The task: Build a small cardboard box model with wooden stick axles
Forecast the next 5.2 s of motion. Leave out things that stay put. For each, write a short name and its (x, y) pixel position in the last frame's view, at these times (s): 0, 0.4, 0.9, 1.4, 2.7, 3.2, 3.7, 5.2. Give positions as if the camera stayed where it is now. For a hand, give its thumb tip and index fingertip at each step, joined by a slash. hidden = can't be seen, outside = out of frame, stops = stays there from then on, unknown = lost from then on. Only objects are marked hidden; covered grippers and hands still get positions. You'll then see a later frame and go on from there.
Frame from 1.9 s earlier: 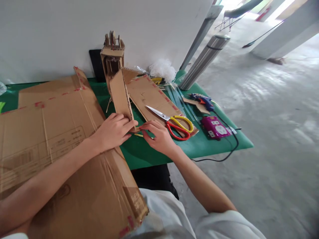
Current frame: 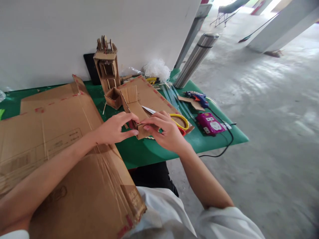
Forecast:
folded cardboard box piece: (137, 112) (139, 114) (139, 113) (138, 114) (146, 127) (151, 124) (134, 111) (130, 111)
left hand: (139, 132)/(139, 124) (142, 133)/(140, 125) (144, 131)/(139, 123) (142, 134)/(139, 125) (141, 132)/(148, 132) (142, 130)/(140, 128) (128, 129)/(126, 105) (123, 129)/(123, 116)
right hand: (146, 126)/(140, 125) (148, 129)/(152, 114) (144, 135)/(165, 106) (143, 136)/(162, 107) (157, 137)/(171, 104) (153, 131)/(157, 93) (132, 119)/(116, 89) (127, 122)/(107, 95)

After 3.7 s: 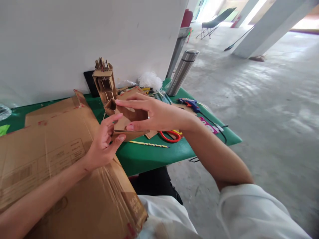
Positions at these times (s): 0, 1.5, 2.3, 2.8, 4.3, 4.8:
blue hot glue gun: (189, 104) (189, 104) (189, 104) (189, 104) (190, 102) (197, 89)
left hand: (125, 137)/(122, 116) (121, 137)/(120, 126) (122, 137)/(119, 128) (122, 134)/(118, 126) (124, 132)/(121, 123) (122, 130)/(120, 121)
right hand: (128, 129)/(113, 104) (124, 131)/(106, 109) (124, 131)/(106, 109) (123, 128)/(109, 106) (185, 106)/(194, 108) (195, 94)/(201, 94)

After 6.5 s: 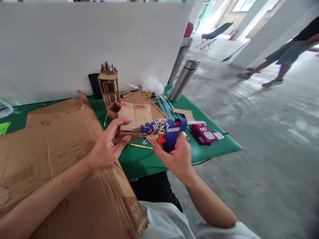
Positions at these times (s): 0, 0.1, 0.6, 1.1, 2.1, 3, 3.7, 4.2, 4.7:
blue hot glue gun: (164, 130) (165, 130) (164, 134) (164, 137) (164, 137) (166, 136) (169, 136) (171, 137) (173, 137)
right hand: (152, 141)/(162, 132) (152, 141)/(162, 131) (152, 141)/(164, 132) (153, 142)/(164, 137) (156, 142)/(163, 139) (160, 143)/(166, 138) (162, 143)/(168, 137) (164, 143)/(170, 139) (165, 143)/(173, 143)

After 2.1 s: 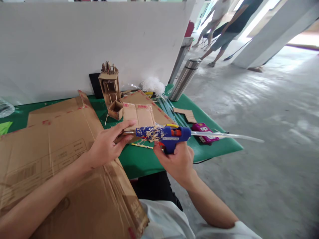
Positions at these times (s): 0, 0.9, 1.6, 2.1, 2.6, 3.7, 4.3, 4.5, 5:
blue hot glue gun: (164, 136) (167, 136) (170, 135) (172, 136) (173, 136) (177, 135) (180, 135) stops
right hand: (157, 142)/(164, 138) (161, 142)/(166, 138) (162, 142)/(169, 136) (164, 142)/(170, 138) (166, 142)/(173, 143) (169, 142)/(176, 142) (173, 141)/(179, 142) (172, 142)/(179, 139) (175, 143)/(181, 144)

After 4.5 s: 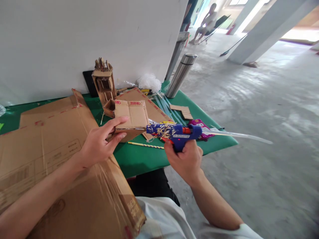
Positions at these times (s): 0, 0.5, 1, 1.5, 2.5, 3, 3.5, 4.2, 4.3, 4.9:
blue hot glue gun: (175, 134) (177, 134) (173, 134) (175, 134) (179, 134) (182, 134) (184, 134) (187, 135) (188, 135) (194, 138)
right hand: (167, 140)/(174, 137) (170, 141)/(177, 142) (166, 140)/(172, 138) (168, 140)/(174, 136) (171, 140)/(180, 145) (173, 140)/(181, 143) (175, 140)/(184, 146) (175, 139)/(184, 139) (174, 139)/(184, 139) (172, 140)/(175, 144)

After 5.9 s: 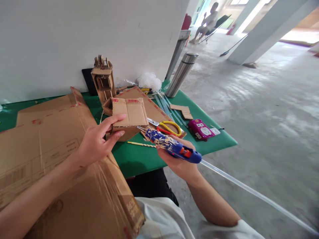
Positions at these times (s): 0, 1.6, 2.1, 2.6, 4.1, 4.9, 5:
blue hot glue gun: (173, 145) (177, 145) (180, 144) (182, 144) hidden (194, 143) (206, 141)

